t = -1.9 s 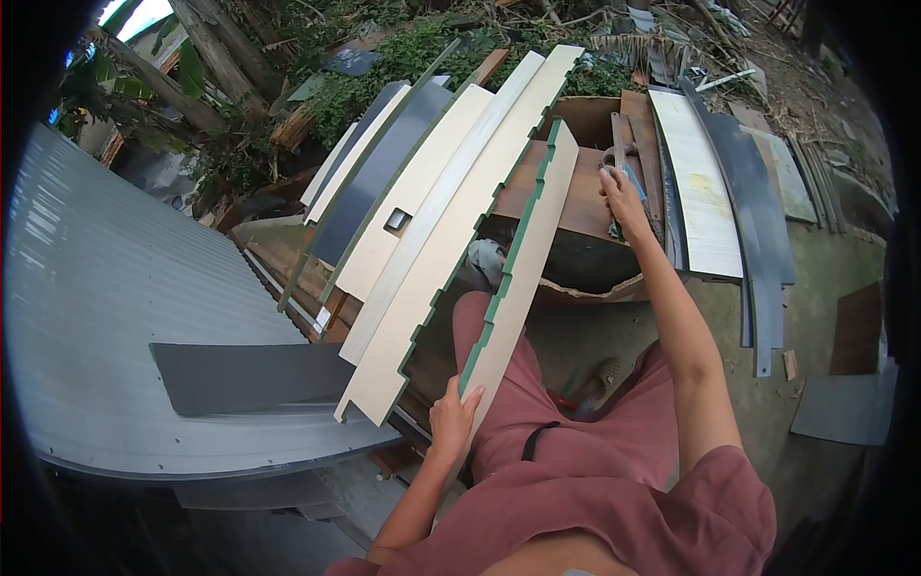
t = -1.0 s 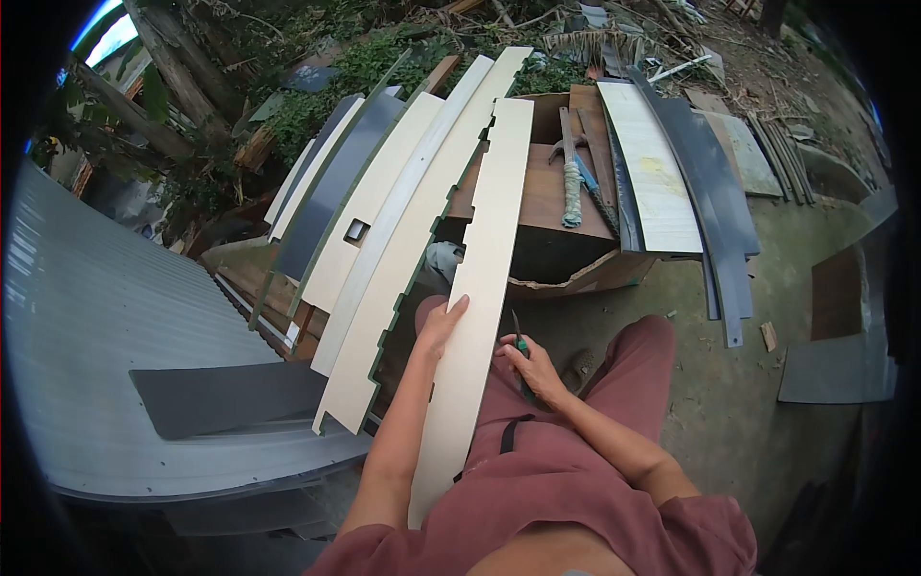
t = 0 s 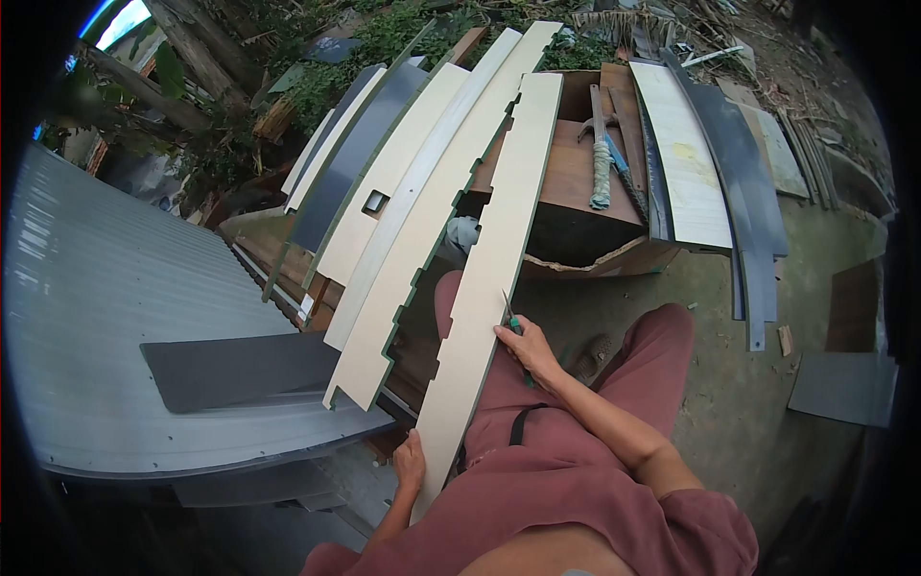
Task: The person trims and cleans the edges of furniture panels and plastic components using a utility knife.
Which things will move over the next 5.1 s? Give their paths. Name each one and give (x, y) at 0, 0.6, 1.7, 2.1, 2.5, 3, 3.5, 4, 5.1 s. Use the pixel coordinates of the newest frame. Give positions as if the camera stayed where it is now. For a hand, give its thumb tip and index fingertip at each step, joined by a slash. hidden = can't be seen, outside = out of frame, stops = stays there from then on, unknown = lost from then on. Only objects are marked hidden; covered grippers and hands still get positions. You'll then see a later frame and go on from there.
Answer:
green and black utility knife: (517, 331) (519, 339) (570, 324) (600, 342) (584, 360) (588, 367) (582, 375) (597, 359) (459, 325)
long cream notched panel with green edges: (489, 274) (496, 266) (433, 210) (429, 231) (431, 228) (441, 191) stops
narrow dark grey strip: (737, 187) (737, 187) (737, 187) (737, 187) (737, 187) (737, 187) (737, 187) (685, 120) (264, 290)
left hand: (413, 430)/(420, 441) (406, 440)/(412, 444) (377, 256)/(365, 260) (433, 275)/(391, 247) (434, 271)/(398, 241) (523, 236)/(489, 201) (746, 359)/(781, 331) (788, 225)/(777, 165) (87, 462)/(64, 373)
right hand: (497, 329)/(503, 333) (494, 329)/(506, 330) (543, 314)/(540, 294) (583, 318)/(579, 302) (567, 336)/(562, 327) (581, 334)/(573, 335) (597, 325)/(585, 323) (602, 323)/(595, 322) (472, 367)/(432, 268)

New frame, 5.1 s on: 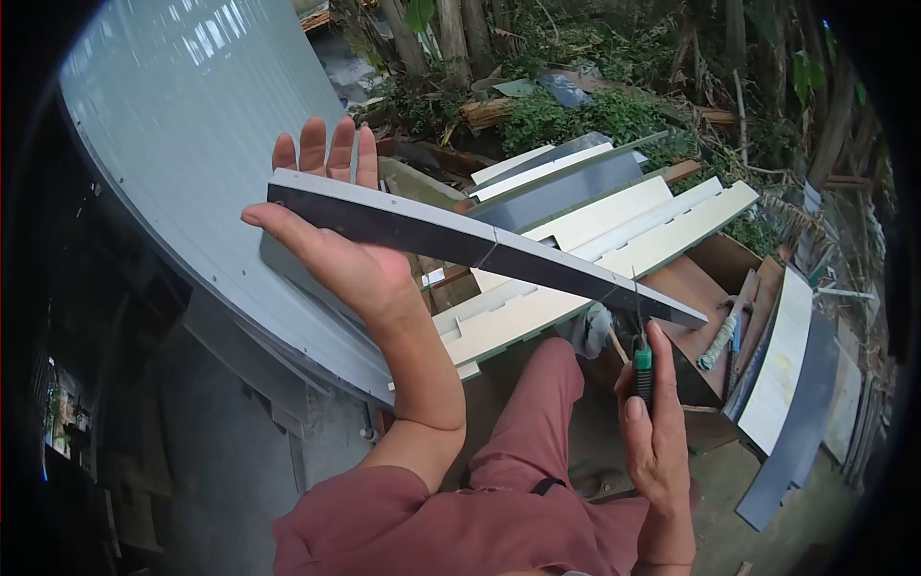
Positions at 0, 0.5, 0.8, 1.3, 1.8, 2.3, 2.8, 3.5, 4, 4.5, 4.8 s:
green and black utility knife: (643, 369) (365, 329) (594, 345) (702, 339) (708, 336) (678, 320) (388, 344) (608, 339) (685, 322) (701, 316) (699, 325)
narrow dark grey strip: (492, 249) (493, 288) (535, 299) (572, 296) (571, 288) (476, 255) (498, 292) (518, 297) (564, 297) (559, 294) (550, 292)
left hand: (244, 219)/(292, 140) (216, 296)/(238, 175) (230, 298)/(252, 192) (246, 258)/(270, 185) (257, 255)/(294, 183) (255, 244)/(308, 199) (222, 315)/(275, 238) (245, 325)/(275, 248) (257, 314)/(284, 245) (261, 294)/(292, 245) (274, 284)/(304, 250)
right hand: (630, 398)/(652, 327) (411, 397)/(404, 284) (598, 382)/(609, 317) (700, 348)/(708, 330) (705, 340)/(711, 330) (675, 316)/(696, 293) (403, 405)/(406, 285) (610, 367)/(622, 317) (684, 332)/(688, 314) (699, 320)/(701, 311) (695, 327)/(703, 322)

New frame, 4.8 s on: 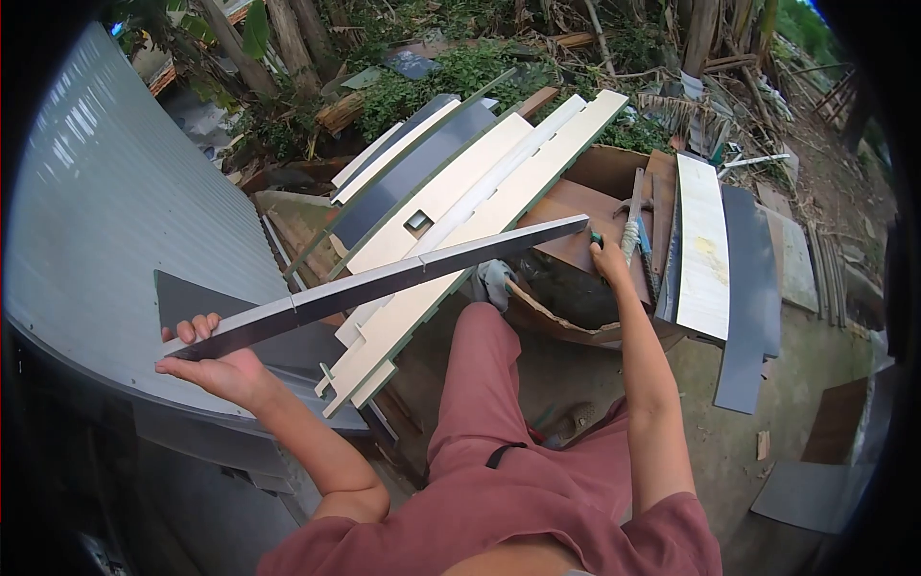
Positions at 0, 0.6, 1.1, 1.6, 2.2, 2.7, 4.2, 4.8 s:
green and black utility knife: (597, 240) (514, 336) (572, 366) (606, 397) (599, 406) (608, 396) (583, 405) (551, 248)
narrow dark grey strip: (403, 274) (418, 211) (470, 208) (458, 258) stops
whitish wood-grain panel with yellow stain: (702, 245) (702, 245) (702, 245) (702, 245) (703, 246) (702, 243) (465, 157) (491, 185)
left hand: (154, 372)/(167, 330) (239, 336)/(254, 315) (366, 289)/(405, 281) (622, 321)/(629, 333) (708, 346)/(726, 310) (707, 338)/(723, 306) (391, 69)/(397, 70) (436, 120)/(438, 88)
right hand: (593, 244)/(601, 236) (506, 327)/(501, 310) (572, 353)/(567, 337) (620, 381)/(606, 369) (616, 375)/(605, 371) (622, 376)/(610, 366) (585, 389)/(581, 386) (542, 300)/(568, 214)

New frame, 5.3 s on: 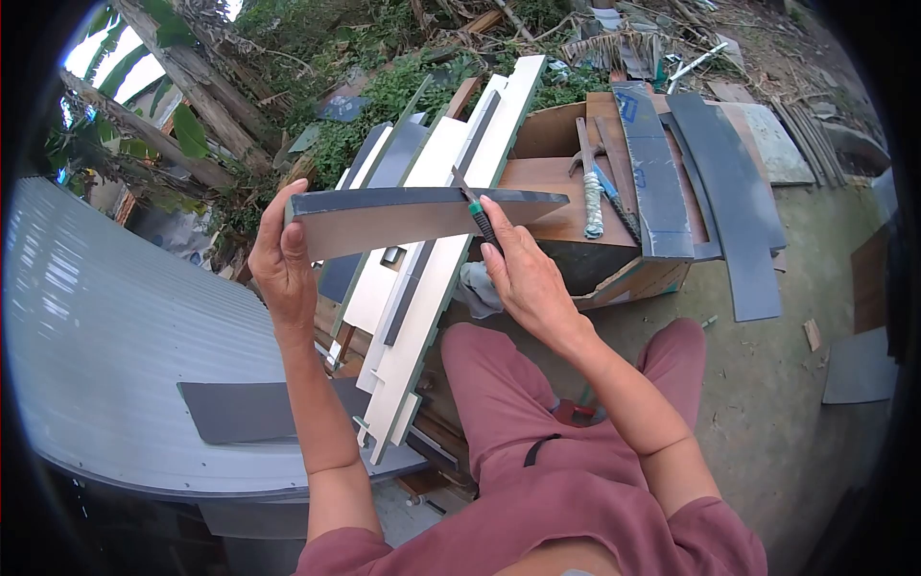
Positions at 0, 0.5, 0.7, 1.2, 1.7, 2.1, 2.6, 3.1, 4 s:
green and black utility knife: (481, 219) (568, 215) (572, 221) (564, 219) (599, 148) (637, 170) (607, 234) (694, 174) (415, 254)
whitish wood-grain panel with yellow stain: (417, 219) (400, 227) (393, 228) (408, 214) (502, 172) (552, 143) (590, 142) (580, 154) (417, 251)
left hand: (296, 223)/(298, 181) (262, 237)/(272, 212) (258, 237)/(269, 218) (289, 124)/(326, 129) (484, 144)/(443, 73) (551, 164)/(529, 128) (562, 175)/(555, 129) (570, 179)/(549, 140) (306, 292)/(307, 245)
right hand: (484, 255)/(490, 200) (566, 223)/(571, 203) (568, 231)/(575, 216) (532, 242)/(571, 200) (530, 186)/(615, 109) (616, 219)/(641, 114) (618, 277)/(614, 188) (692, 209)/(703, 133) (439, 293)/(430, 216)

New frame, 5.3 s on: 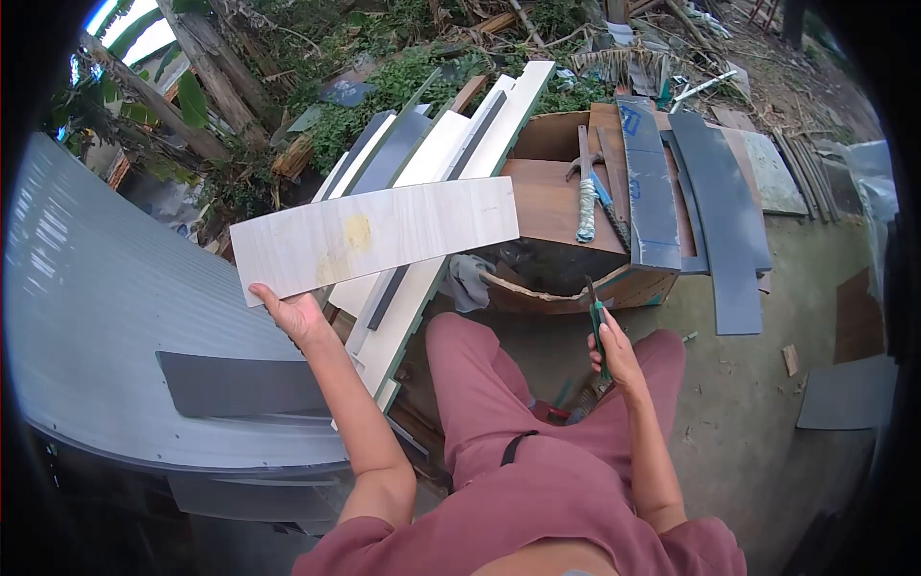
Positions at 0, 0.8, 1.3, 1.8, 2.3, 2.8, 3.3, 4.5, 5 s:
green and black utility knife: (599, 331) (587, 373) (598, 375) (602, 368) (597, 368) (600, 365) (597, 294) (582, 218) (598, 208)
whitish wood-grain panel with yellow stain: (377, 232) (405, 200) (423, 178) stops
dark grey panel with blue printed film: (649, 181) (649, 181) (649, 181) (658, 176) (597, 115) (434, 206) (405, 240) (422, 243) (418, 241)
left hand: (252, 283)/(259, 258) (373, 247)/(402, 237) (645, 259)/(652, 284) (652, 222)/(650, 235) (544, 121)/(542, 116) (275, 212)/(283, 204) (273, 276)/(269, 249) (276, 297)/(269, 269) (270, 289)/(268, 263)
right hand: (601, 326)/(599, 306) (588, 367)/(580, 347) (599, 355)/(590, 350) (604, 356)/(595, 350) (594, 359)/(587, 353) (600, 357)/(591, 351) (596, 307)/(602, 278) (583, 229)/(587, 205) (598, 214)/(603, 198)

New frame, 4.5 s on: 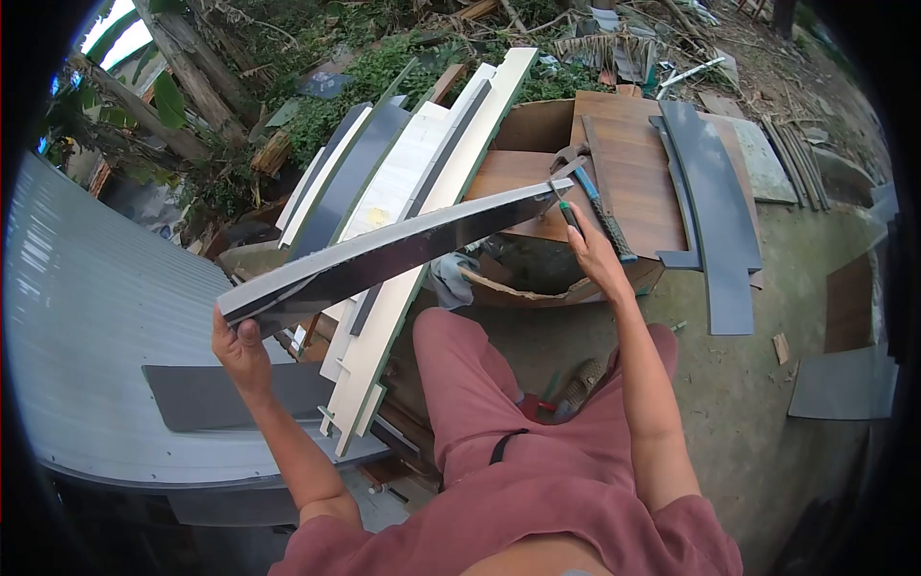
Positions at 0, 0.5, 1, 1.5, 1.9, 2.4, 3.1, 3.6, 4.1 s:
green and black utility knife: (568, 216) (584, 203) (514, 234) (492, 282) (409, 360) (487, 247) (547, 198) (550, 234) (469, 283)
dark grey panel with blue printed film: (396, 255) (392, 250) (383, 267) (401, 271) (395, 257) (384, 244) (383, 231) (372, 238) (377, 278)
left hand: (245, 324)/(238, 291) (239, 313)/(237, 282) (238, 301)/(239, 260) (331, 330)/(265, 259) (316, 312)/(280, 287) (285, 301)/(259, 283) (252, 295)/(245, 265) (246, 297)/(238, 276) (285, 360)/(270, 344)
right hand: (570, 228)/(574, 201) (585, 210)/(590, 193) (513, 257)/(525, 212) (469, 316)/(505, 247) (425, 391)/(436, 311) (492, 275)/(498, 225) (545, 206)/(549, 190) (541, 217)/(536, 219) (469, 265)/(460, 257)

